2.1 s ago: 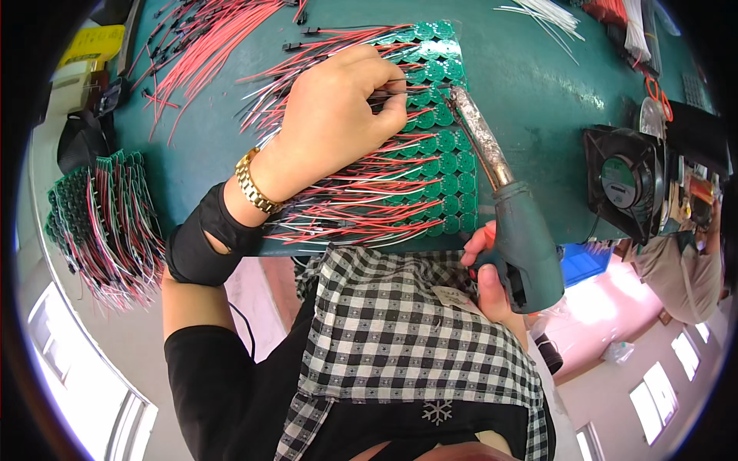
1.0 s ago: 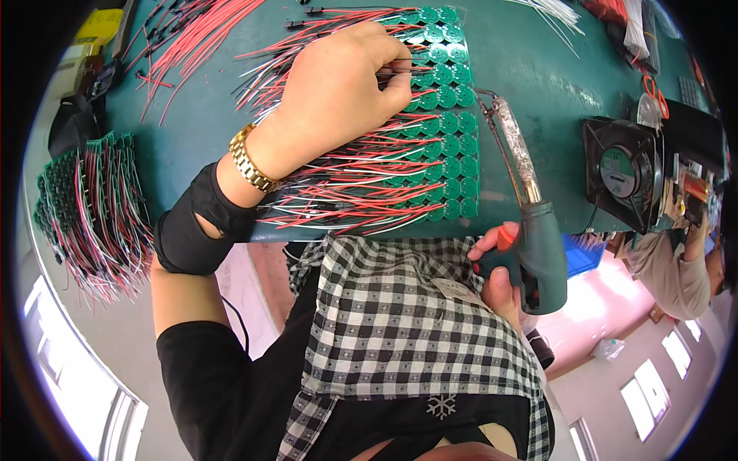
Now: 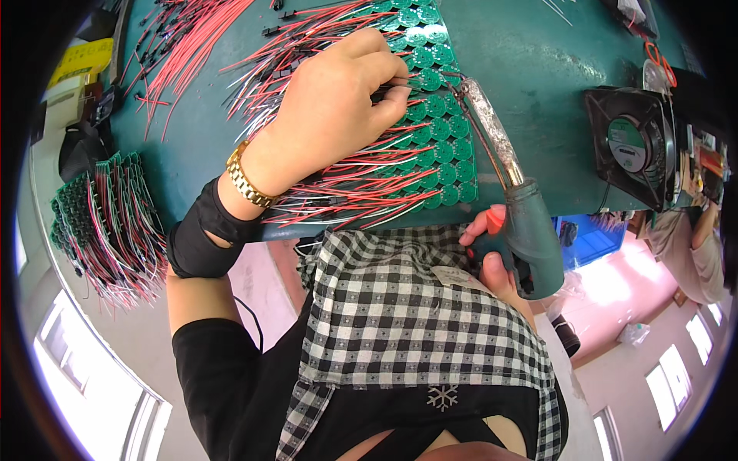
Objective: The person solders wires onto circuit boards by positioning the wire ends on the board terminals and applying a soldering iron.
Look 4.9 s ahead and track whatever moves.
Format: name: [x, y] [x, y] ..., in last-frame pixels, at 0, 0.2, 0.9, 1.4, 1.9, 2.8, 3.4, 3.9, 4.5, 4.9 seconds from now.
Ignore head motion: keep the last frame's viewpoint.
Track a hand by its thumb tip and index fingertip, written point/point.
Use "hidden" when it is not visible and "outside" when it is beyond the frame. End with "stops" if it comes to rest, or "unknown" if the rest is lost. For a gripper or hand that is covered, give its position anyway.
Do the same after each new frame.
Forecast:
green soldering gun: [525, 202] [522, 203] [510, 198] [505, 194] [534, 223] [513, 214] [528, 221] [525, 225] [521, 235] [507, 231]
bunch of thin black wires: [397, 84] [392, 84] [396, 80] [394, 80] [397, 79] [408, 103] [406, 105] [401, 105] [408, 129] [405, 129]
left hand: [393, 84]/[393, 79] [392, 86]/[389, 78] [394, 82]/[389, 72] [398, 81]/[391, 74] [399, 80]/[391, 75] [410, 101]/[404, 93] [408, 100]/[403, 95] [401, 101]/[400, 93] [409, 127]/[407, 123] [401, 124]/[399, 122]
right hand: [485, 255]/[479, 218] [487, 258]/[485, 215] [475, 251]/[473, 220] [468, 248]/[465, 232] [486, 256]/[488, 229] [478, 262]/[479, 230] [488, 268]/[489, 231] [488, 271]/[487, 234] [489, 281]/[492, 238] [482, 279]/[485, 239]

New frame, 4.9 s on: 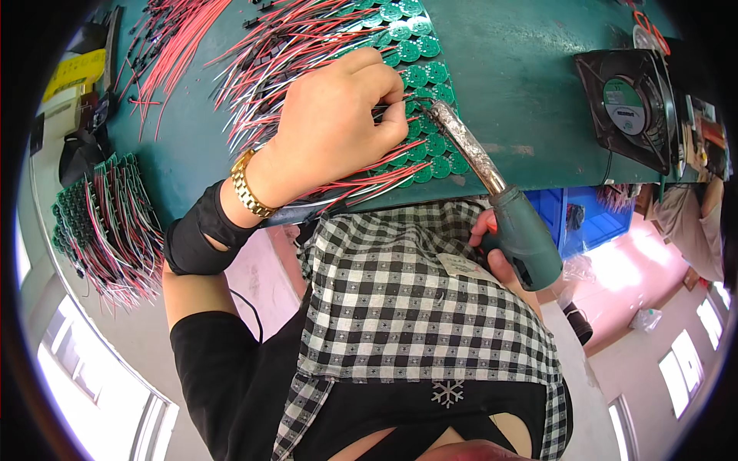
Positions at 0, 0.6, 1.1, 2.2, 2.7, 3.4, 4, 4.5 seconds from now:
green soldering gun: [510, 205] [505, 201] [523, 208] [504, 218] [527, 226] [514, 217] [530, 179] [538, 179]
bunch of thin black wires: [392, 104] [391, 101] [388, 100] [402, 123] [401, 125] hidden hidden hidden
left hand: [388, 100]/[385, 97] [388, 98]/[386, 95] [387, 97]/[384, 93] [396, 119]/[399, 115] [398, 122]/[398, 118] [398, 127]/[397, 126] outside outside
right hand: [486, 257]/[487, 216] [491, 251]/[486, 211] [490, 250]/[492, 204] [476, 258]/[483, 231] [499, 265]/[496, 231] [491, 223]/[488, 229] [507, 224]/[497, 193] [505, 227]/[502, 189]

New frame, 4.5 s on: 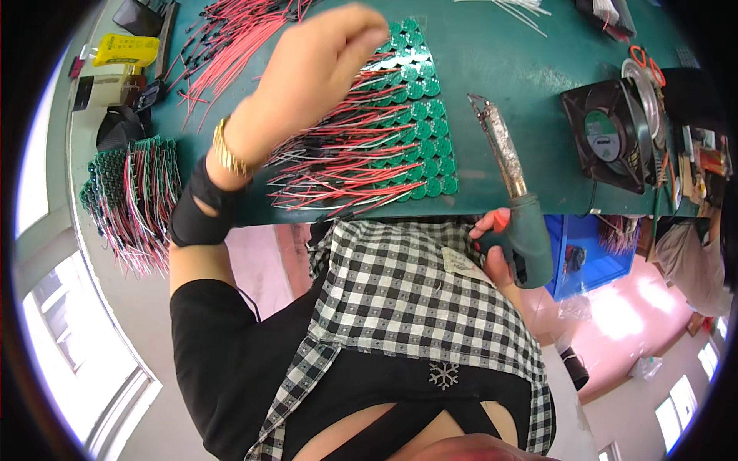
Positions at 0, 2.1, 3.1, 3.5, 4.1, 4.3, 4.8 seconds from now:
green soldering gun: [524, 207] [532, 256] [522, 252] [516, 255] [513, 270] stops
thin black wire: hidden [400, 174] [393, 193] [405, 188] [393, 201] stops
left hand: [367, 48]/[369, 44] [402, 174]/[404, 171] [382, 202]/[401, 180] [395, 204]/[416, 191] [397, 202]/[398, 199] stops
right hand: [491, 249]/[492, 217] [499, 293]/[499, 260] [495, 294]/[492, 261] [490, 299]/[487, 268] [484, 307]/[486, 276] [489, 300]/[487, 272] [498, 273]/[483, 289]

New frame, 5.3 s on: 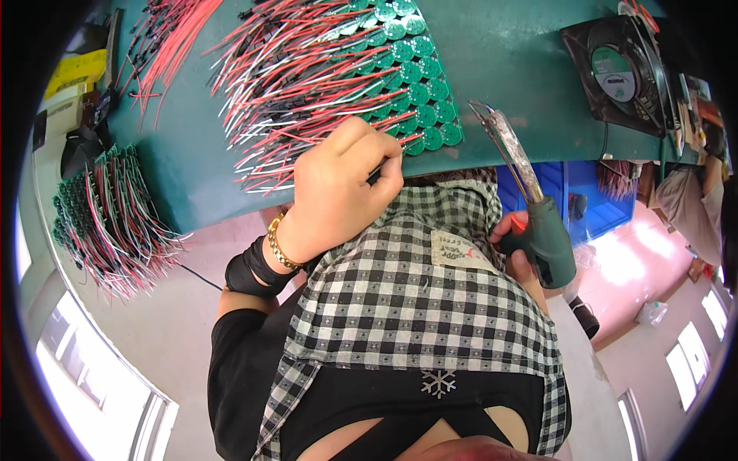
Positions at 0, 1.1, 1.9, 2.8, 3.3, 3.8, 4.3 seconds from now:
green soldering gun: [541, 211] [547, 180] [546, 183] [505, 69] [507, 100] [506, 99] [548, 101]
bunch of white wires: hidden outside outside [271, 28] [282, 29] [290, 30] [298, 29]
left hand: [388, 158]/[392, 156] outside outside [316, 11]/[317, 0] [325, 12]/[324, 1] [328, 13]/[327, 3] [336, 12]/[336, 2]
right hand: [516, 255]/[509, 217] [515, 225]/[519, 185] [508, 228]/[516, 185] [481, 146]/[474, 101] [484, 171]/[472, 139] [481, 171]/[471, 151] [521, 180]/[513, 125]

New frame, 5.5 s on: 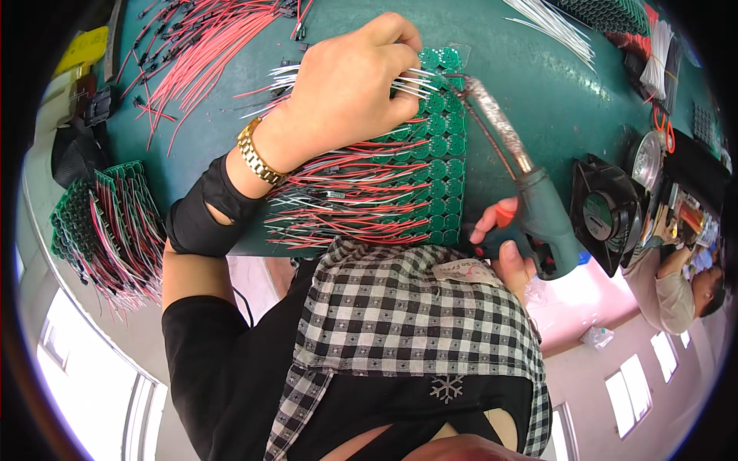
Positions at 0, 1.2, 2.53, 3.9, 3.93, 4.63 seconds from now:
green soldering gun: [535, 189] [529, 194] [517, 203] stops
bunch of white wires: [357, 78] [377, 100] hidden [367, 124] stops
left hand: [400, 87]/[405, 71] [407, 112]/[415, 90] unknown
right hand: [499, 245]/[498, 203] [505, 250]/[497, 201] [498, 257]/[492, 214] [493, 258]/[489, 218] [493, 258]/[489, 218] [490, 260]/[486, 224]

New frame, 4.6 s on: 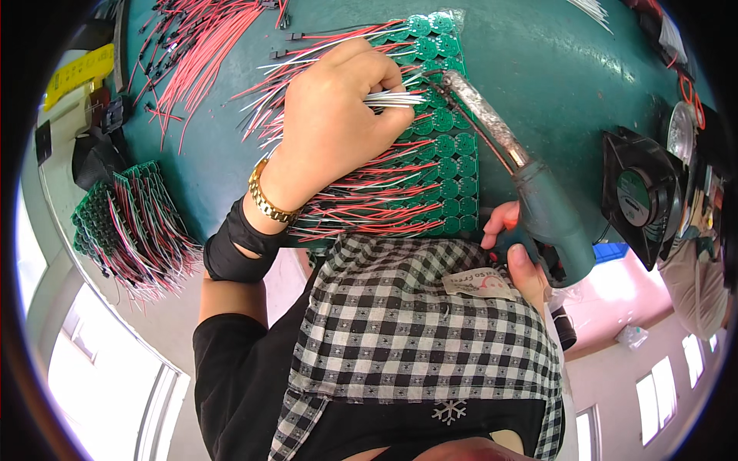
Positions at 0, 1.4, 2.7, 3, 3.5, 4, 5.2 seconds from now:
green soldering gun: [536, 184] [550, 201] [534, 199] [540, 200] [547, 225] [525, 218] [556, 249]
bunch of white wires: [360, 101] [363, 88] [374, 102] [373, 102] [374, 98] [373, 108] [376, 108]
left hand: [393, 97]/[388, 88] [395, 83]/[400, 73] [416, 101]/[408, 89] [413, 101]/[405, 88] [413, 97]/[413, 81] [405, 110]/[402, 103] [396, 98]/[401, 91]
right hand: [510, 251]/[508, 209] [522, 260]/[519, 205] [507, 259]/[505, 221] [509, 262]/[511, 220] [514, 278]/[516, 221] [492, 274]/[494, 228] [512, 283]/[528, 232]

